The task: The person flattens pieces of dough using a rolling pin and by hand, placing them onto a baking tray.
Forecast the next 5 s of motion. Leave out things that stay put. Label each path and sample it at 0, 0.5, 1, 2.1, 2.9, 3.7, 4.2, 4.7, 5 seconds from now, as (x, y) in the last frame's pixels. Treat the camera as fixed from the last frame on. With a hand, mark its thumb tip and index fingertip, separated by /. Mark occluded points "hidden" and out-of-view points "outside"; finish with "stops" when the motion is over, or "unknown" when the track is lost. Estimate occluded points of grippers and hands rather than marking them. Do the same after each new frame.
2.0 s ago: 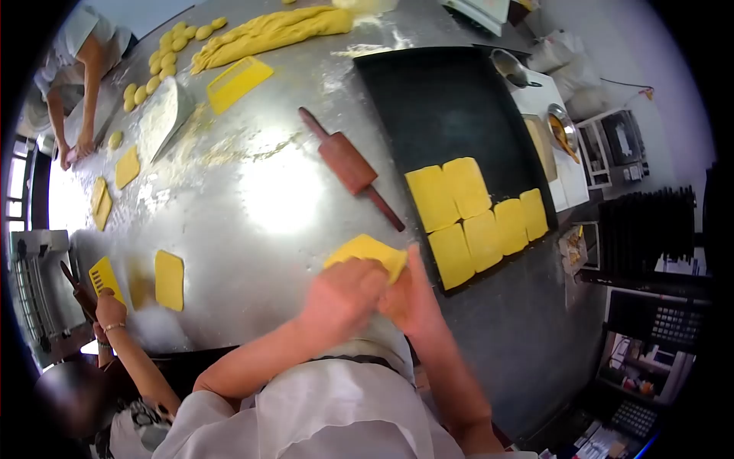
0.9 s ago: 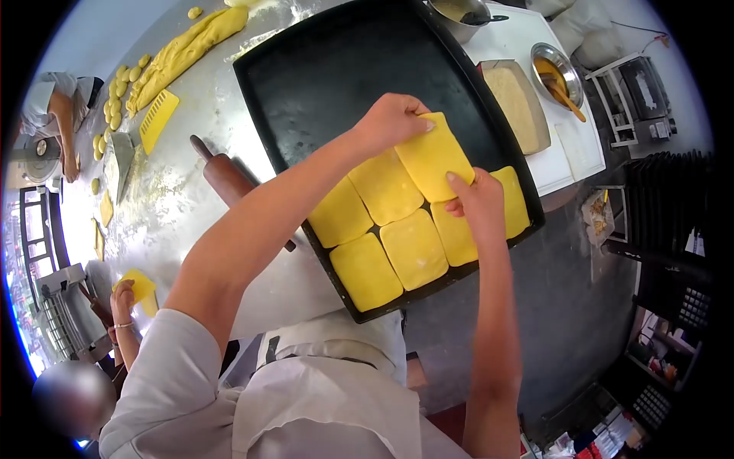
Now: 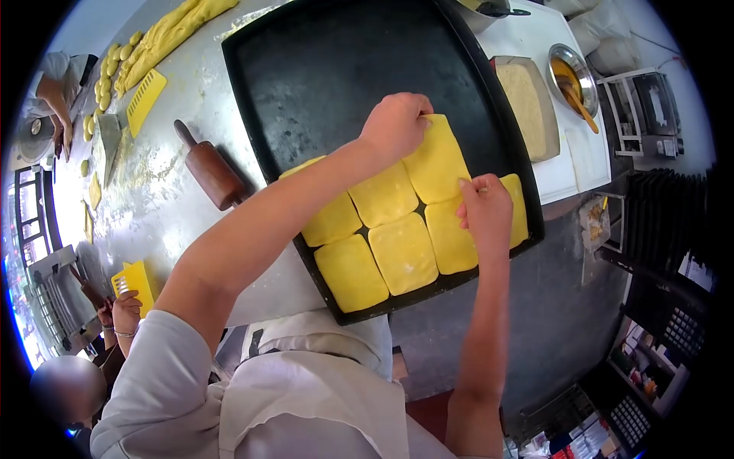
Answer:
wooden rolling pin: (213, 174) (213, 174) (213, 174) (213, 174) (213, 174) (228, 181) (238, 211) (247, 208) (243, 202)
yellow dough sheet: (135, 285) (135, 285) (135, 285) (135, 285) (135, 285) (166, 259) (106, 211) (105, 195) (185, 249)
left hand: (425, 120)/(426, 113) (390, 138)/(398, 111) (407, 229)/(428, 190) (430, 217)/(423, 163) (327, 274)/(330, 245) (151, 263)/(148, 263) (96, 213)/(100, 207) (97, 197)/(97, 194) (195, 276)/(188, 262)
right hand: (463, 183)/(468, 191) (465, 193)/(465, 192) (481, 193)/(477, 185) (396, 127)/(398, 122) (377, 166)/(378, 156) (253, 211)/(250, 176) (262, 238)/(260, 207) (271, 238)/(271, 207) (262, 234)/(267, 203)

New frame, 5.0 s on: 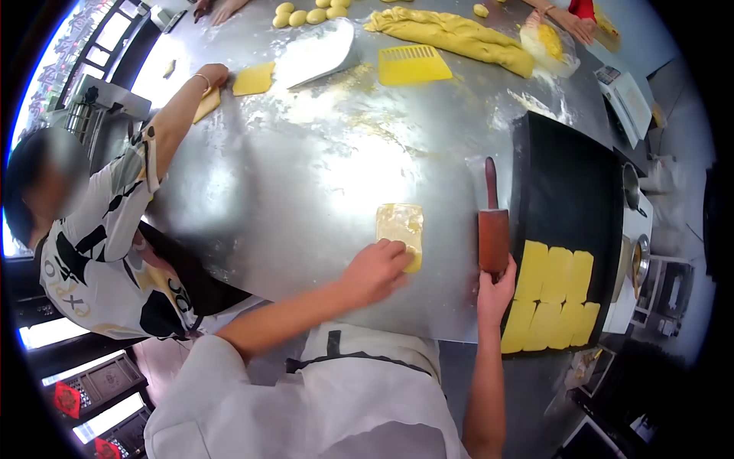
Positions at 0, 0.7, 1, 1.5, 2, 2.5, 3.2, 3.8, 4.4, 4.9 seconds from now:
wooden rolling pin: (493, 240) (486, 245) (486, 247) (469, 241) (407, 243) (405, 265) (487, 219) stops
yellow dough sheet: (399, 235) (410, 253) (407, 248) (405, 242) stops
left hand: (398, 268)/(407, 252) (418, 256)/(426, 216) (424, 283)/(429, 229) (409, 256)/(401, 216) (366, 216)/(352, 231) (367, 238)/(352, 254) (438, 292)/(425, 237) (373, 213)/(375, 193) (390, 209)/(384, 206) (364, 249)/(364, 219)
right hand: (485, 270)/(501, 250) (482, 278)/(497, 256) (481, 278)/(496, 257) (465, 266)/(486, 238) (419, 249)/(432, 220) (411, 281)/(431, 237) (493, 237)/(497, 233) (468, 255)/(485, 232) (431, 206)/(421, 201) (396, 259)/(410, 256)

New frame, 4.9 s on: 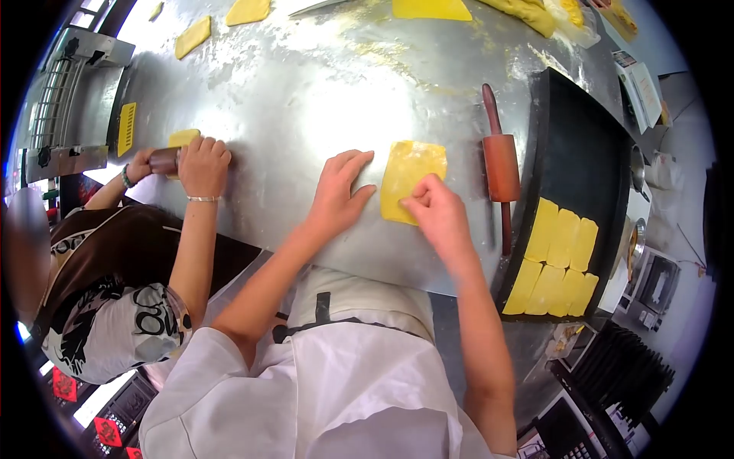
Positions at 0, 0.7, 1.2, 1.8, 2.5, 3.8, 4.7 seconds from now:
yellow dough sheet: (413, 182) (414, 184) (415, 184) (475, 217) (423, 209) (423, 208) (419, 204)
left hand: (369, 189)/(370, 155) (384, 232)/(399, 201) (416, 154)/(418, 135) (448, 234)/(462, 219) (445, 248)/(447, 195) (401, 212)/(387, 171) (463, 230)/(450, 174)
right hand: (404, 202)/(421, 199) (422, 216)/(446, 221) (468, 226)/(467, 230) (472, 230)/(469, 229) (470, 226)/(468, 227) (466, 199)/(476, 176) (482, 229)/(487, 211)

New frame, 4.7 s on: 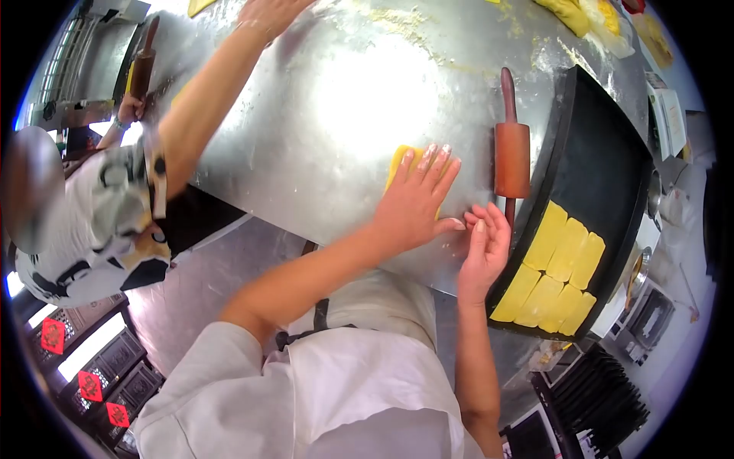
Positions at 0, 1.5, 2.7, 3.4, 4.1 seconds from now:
wooden rolling pin: (512, 161) (422, 192) (502, 165) (507, 161) (507, 161)
left hand: (461, 220)/(454, 156) (369, 153)/(349, 169) (399, 168)/(412, 137) (412, 148)/(409, 142) (379, 178)/(391, 162)
right hand: (482, 222)/(490, 204) (431, 203)/(461, 160) (502, 213)/(522, 194) (441, 177)/(435, 170) (410, 215)/(432, 218)

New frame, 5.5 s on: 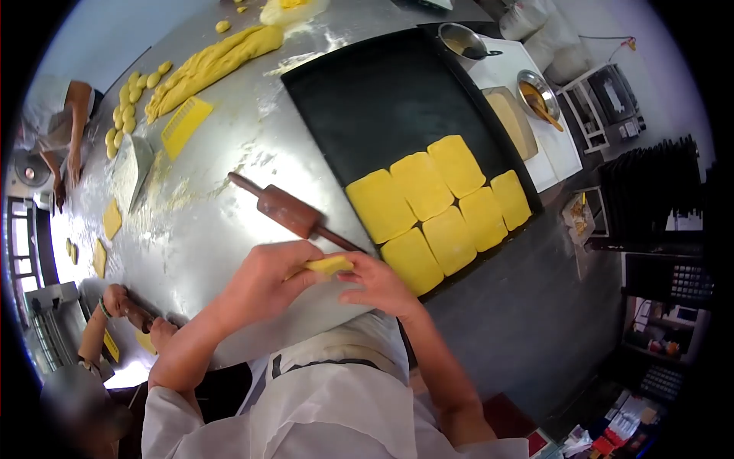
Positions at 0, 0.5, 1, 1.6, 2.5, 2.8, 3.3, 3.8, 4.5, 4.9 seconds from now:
yellow dough sheet: (328, 265) (477, 160) (484, 150) stops
left hand: (315, 278)/(317, 263) (477, 137)/(472, 133) (484, 129)/(478, 126) (482, 128)/(476, 122) (475, 110)/(477, 109) (473, 112)/(471, 110) (472, 116)/(470, 112) (450, 181)/(455, 164) (363, 236)/(369, 220) (328, 261)/(333, 243)
right hand: (338, 297)/(332, 258) (496, 175)/(492, 175) (499, 160)/(499, 169) (494, 176)/(504, 156) (471, 153)/(484, 130) (464, 156)/(475, 128) (457, 159)/(468, 131) (477, 149)/(490, 125) (450, 171)/(460, 140) (471, 172)/(479, 153)

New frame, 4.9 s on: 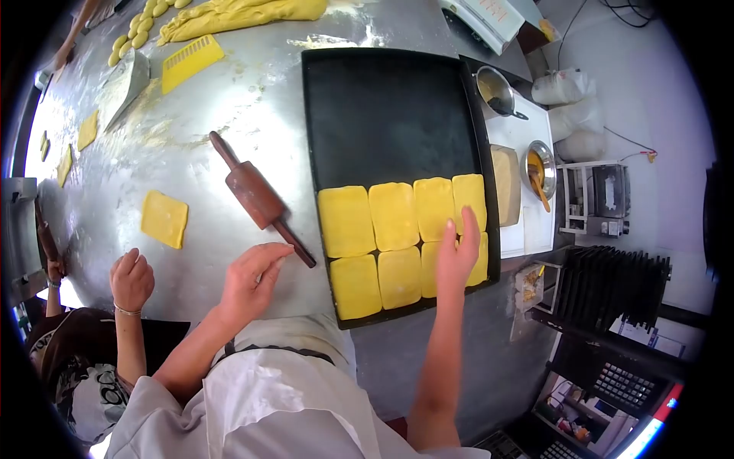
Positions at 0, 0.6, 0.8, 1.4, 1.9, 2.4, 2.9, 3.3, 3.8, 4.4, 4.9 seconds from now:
wooden rolling pin: (255, 195) (250, 196) (254, 202) (274, 232) (287, 244) (241, 247) (269, 233) (264, 230) (263, 223) (207, 239) (218, 280)
yellow dough sheet: (164, 219) (164, 219) (172, 216) (174, 227) (207, 254) (212, 252) (219, 254) (210, 252) stops
left hand: (278, 264)/(288, 250) (169, 248)/(164, 230) (149, 215)/(139, 202) (151, 216)/(154, 211) (218, 296)/(214, 278) (192, 249)/(175, 226) (216, 241)/(213, 223) (248, 261)/(216, 218) (247, 262)/(212, 221) (164, 233)/(165, 249) (177, 268)/(177, 282)
right hand: (448, 225)/(463, 210) (244, 222)/(253, 183) (248, 225)/(258, 185) (265, 257)/(285, 223) (271, 270)/(300, 245) (230, 273)/(250, 251) (263, 262)/(287, 230) (259, 256)/(283, 222) (256, 250)/(280, 216) (207, 245)/(214, 203) (224, 295)/(211, 246)

